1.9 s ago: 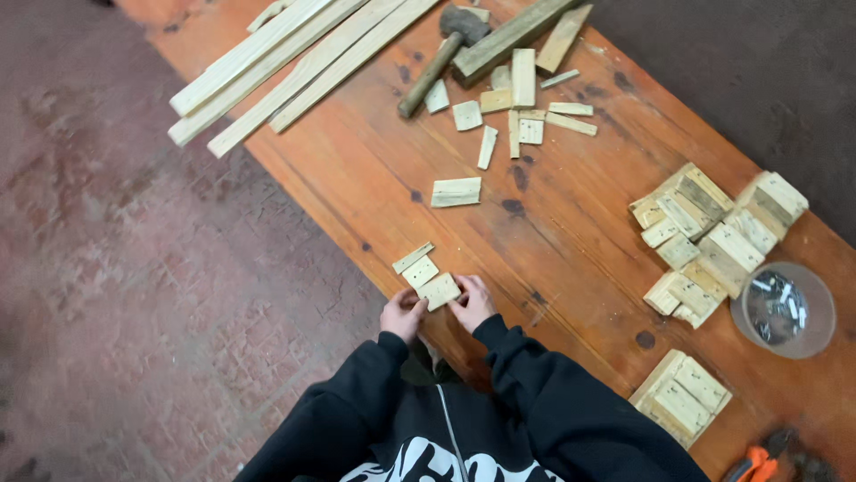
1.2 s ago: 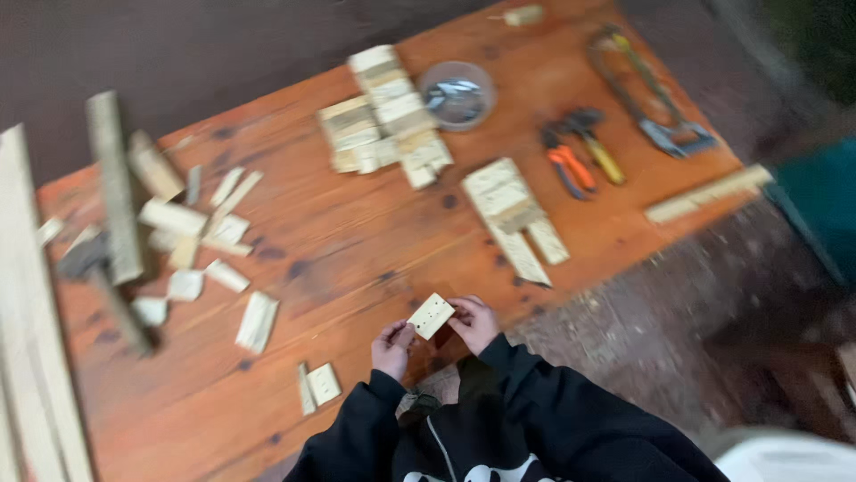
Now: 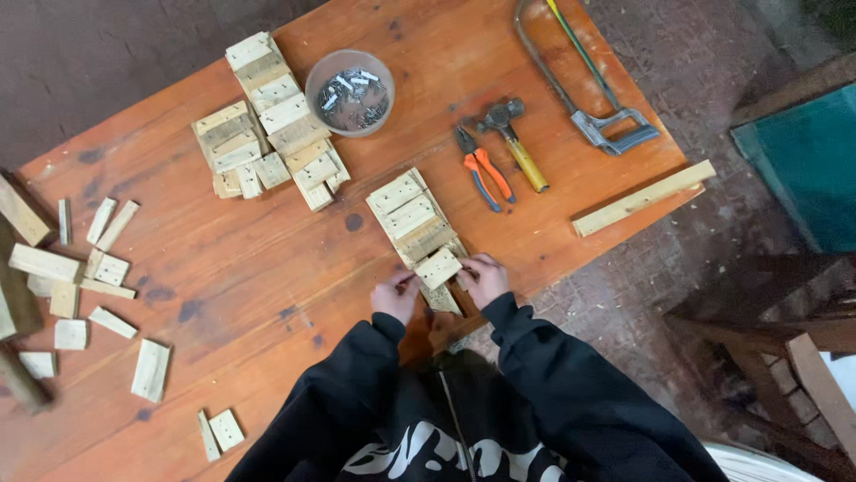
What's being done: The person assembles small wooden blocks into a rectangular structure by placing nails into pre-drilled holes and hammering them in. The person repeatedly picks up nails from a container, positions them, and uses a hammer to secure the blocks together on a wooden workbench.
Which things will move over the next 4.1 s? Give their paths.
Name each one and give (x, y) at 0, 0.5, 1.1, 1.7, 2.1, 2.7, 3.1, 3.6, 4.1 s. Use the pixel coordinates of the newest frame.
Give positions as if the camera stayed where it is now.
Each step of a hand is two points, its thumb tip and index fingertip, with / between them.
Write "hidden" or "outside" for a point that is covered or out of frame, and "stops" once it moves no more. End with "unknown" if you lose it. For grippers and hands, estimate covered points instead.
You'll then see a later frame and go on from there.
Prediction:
left hand: (417, 279)/(411, 273) (419, 276)/(412, 268) (415, 273)/(411, 270) (367, 175)/(350, 150) (361, 139)/(341, 109) (356, 135)/(341, 109) (357, 137)/(344, 112) (357, 140)/(345, 115) (374, 181)/(350, 153)
right hand: (458, 270)/(458, 259) (456, 267)/(456, 257) (460, 260)/(459, 249) (391, 165)/(385, 158) (355, 100)/(348, 97) (356, 106)/(354, 110) (358, 111)/(358, 112) (355, 113)/(354, 115) (413, 134)/(408, 141)

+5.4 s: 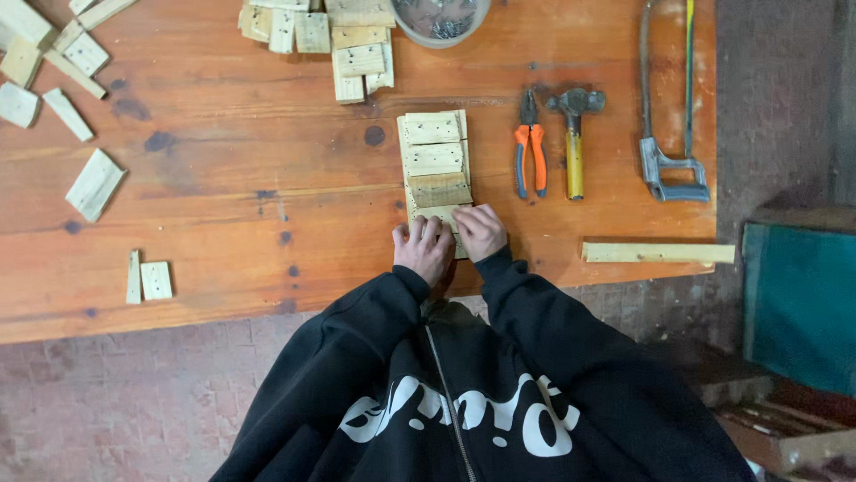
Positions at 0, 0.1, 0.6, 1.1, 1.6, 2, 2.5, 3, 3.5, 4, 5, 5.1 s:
yellow-handled hammer: (574, 141) (574, 141) (574, 141) (574, 141) (566, 140) (576, 133) (499, 235) (490, 240) (485, 240) (493, 238) (546, 220) (558, 213)
left hand: (449, 242)/(446, 228) (449, 242)/(447, 229) (451, 242)/(452, 231) (524, 247)/(526, 228) (562, 206)/(568, 181) (552, 226)/(550, 202) (457, 222)/(454, 215) (460, 220)/(461, 222) (461, 224)/(460, 224) (458, 221)/(460, 222) (466, 218)/(468, 212) (490, 216)/(491, 217)
right hand: (457, 216)/(452, 215) (457, 216)/(452, 215) (460, 219)/(455, 214) (555, 197)/(563, 185) (561, 173)/(580, 157) (560, 157)/(577, 160) (503, 261)/(515, 269) (488, 266)/(499, 274) (491, 268)/(499, 274) (490, 267)/(499, 277) (535, 250)/(543, 260) (545, 245)/(552, 253)

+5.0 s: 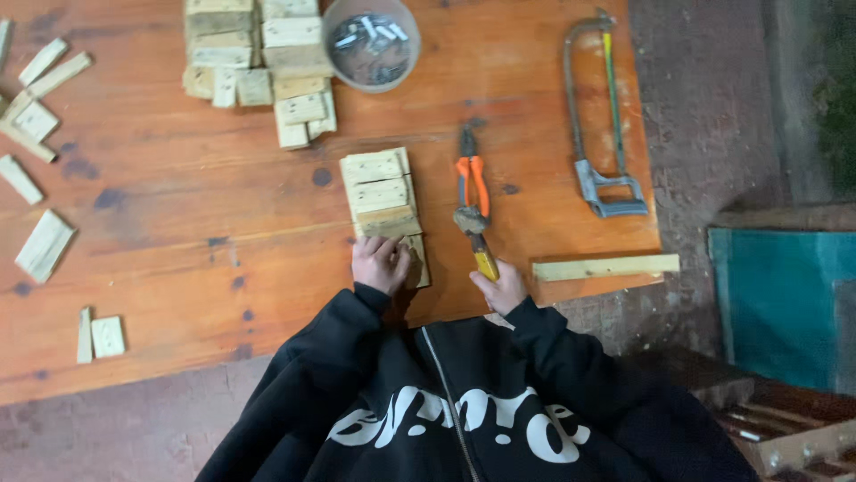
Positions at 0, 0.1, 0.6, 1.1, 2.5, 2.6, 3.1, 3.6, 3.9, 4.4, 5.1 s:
yellow-handled hammer: (479, 245) (487, 238) (518, 178) (512, 166) (517, 161) stops
small metal nail: hidden hidden hidden hidden hidden hidden hidden hidden hidden (359, 64) (371, 107)
left hand: (401, 249)/(403, 243) (422, 246)/(423, 247) (490, 245)/(500, 198) (495, 239)/(494, 199) (374, 115)/(355, 71) (372, 111)/(353, 67) (369, 97)/(352, 68) (367, 94)/(351, 66) (366, 93)/(351, 67) (367, 100)/(351, 70) (371, 111)/(370, 109)
right hand: (474, 274)/(482, 284) (483, 269)/(490, 276) (514, 197)/(534, 183) (507, 181)/(527, 166) (374, 78)/(370, 77) (373, 64)/(369, 61) (369, 69)/(359, 68) (364, 73)/(360, 78) (362, 74)/(361, 78) (365, 63)/(364, 67) (373, 105)/(371, 96)

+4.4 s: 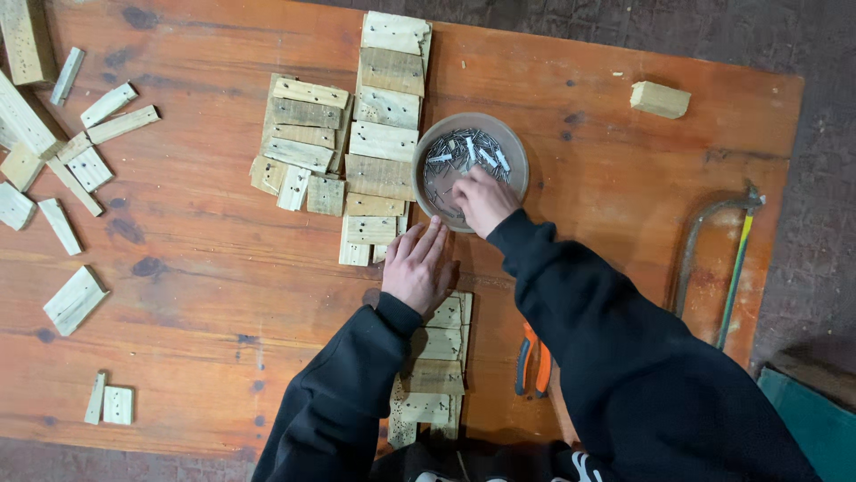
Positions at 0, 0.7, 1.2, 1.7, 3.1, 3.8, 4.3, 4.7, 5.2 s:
yellow-handled hammer: (597, 323) (597, 323) (597, 323) (597, 323) (597, 323) (597, 323) (597, 323) (576, 326) (585, 332)
small metal nail: (455, 199) (460, 328) (430, 428) (399, 435) (399, 430) hidden hidden hidden hidden
left hand: (453, 262)/(445, 227) (459, 341)/(459, 337) (393, 452)/(380, 430) (398, 436)/(384, 409) (392, 439)/(383, 416) outside (555, 446)/(582, 412) (555, 431)/(568, 396) (498, 476)/(497, 474)
right hand: (462, 201)/(459, 204) (463, 328)/(463, 315) (436, 431)/(434, 425) (404, 436)/(400, 436) (400, 430)/(400, 430) (489, 467)/(494, 466) (588, 410)/(616, 400) (572, 371)/(604, 355) (567, 377)/(590, 371)

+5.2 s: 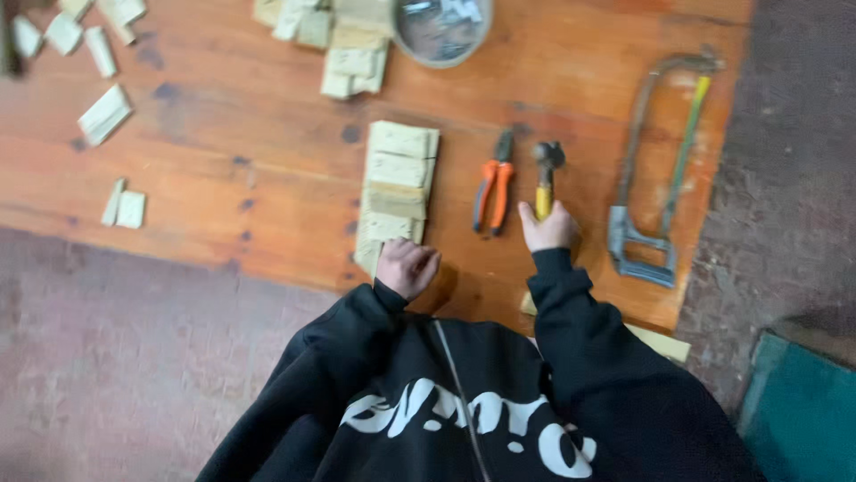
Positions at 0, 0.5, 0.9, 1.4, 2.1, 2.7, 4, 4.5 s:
yellow-handled hammer: (544, 189) (389, 244) (382, 245) (383, 247) (385, 248) (388, 246) (478, 233) (550, 191)
left hand: (437, 259)/(436, 257) (367, 233)/(361, 224) (361, 230)/(361, 229) (360, 230)/(361, 232) (360, 230)/(360, 231) (362, 230)/(362, 229) (418, 240)/(417, 233) (489, 254)/(507, 219)
right hand: (517, 209)/(541, 211) (381, 270)/(390, 275) (371, 272)/(383, 279) (378, 272)/(391, 279) (380, 274)/(391, 277) (385, 276)/(396, 279) (456, 256)/(474, 250) (534, 209)/(561, 199)

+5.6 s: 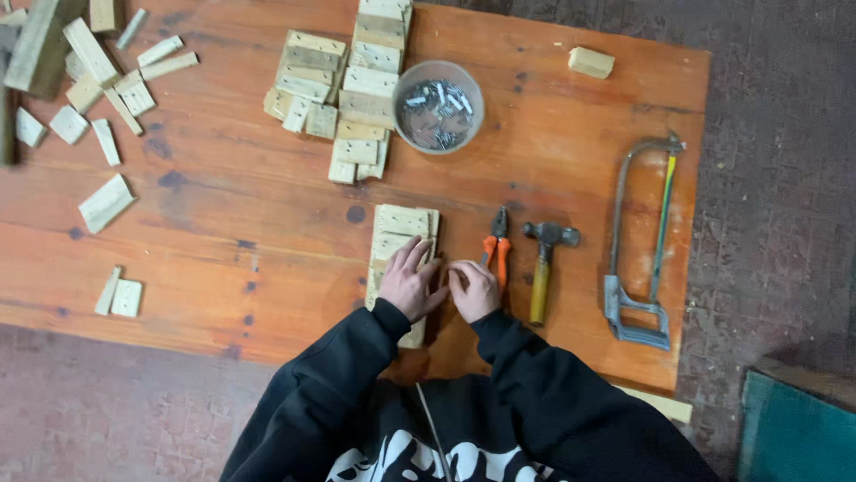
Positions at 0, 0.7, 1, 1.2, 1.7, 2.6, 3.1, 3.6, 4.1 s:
square drilled wooden block: (127, 297) (127, 297) (127, 297) (127, 297) (127, 297) (324, 342) (384, 344) stops
left hand: (442, 285)/(439, 262) (307, 304)/(296, 297) (266, 361)/(255, 359) (206, 369)/(194, 360) (126, 326)/(133, 324) (312, 346)/(319, 335) (371, 347)/(373, 330) (375, 352)/(371, 330) (368, 350)/(367, 326)
right hand: (453, 270)/(450, 266) (333, 319)/(328, 316) (296, 349)/(291, 347) (258, 338)/(259, 334) (153, 299)/(157, 265) (330, 357)/(347, 335) (387, 363)/(408, 342) (397, 353)/(402, 338) (390, 353)/(396, 337)

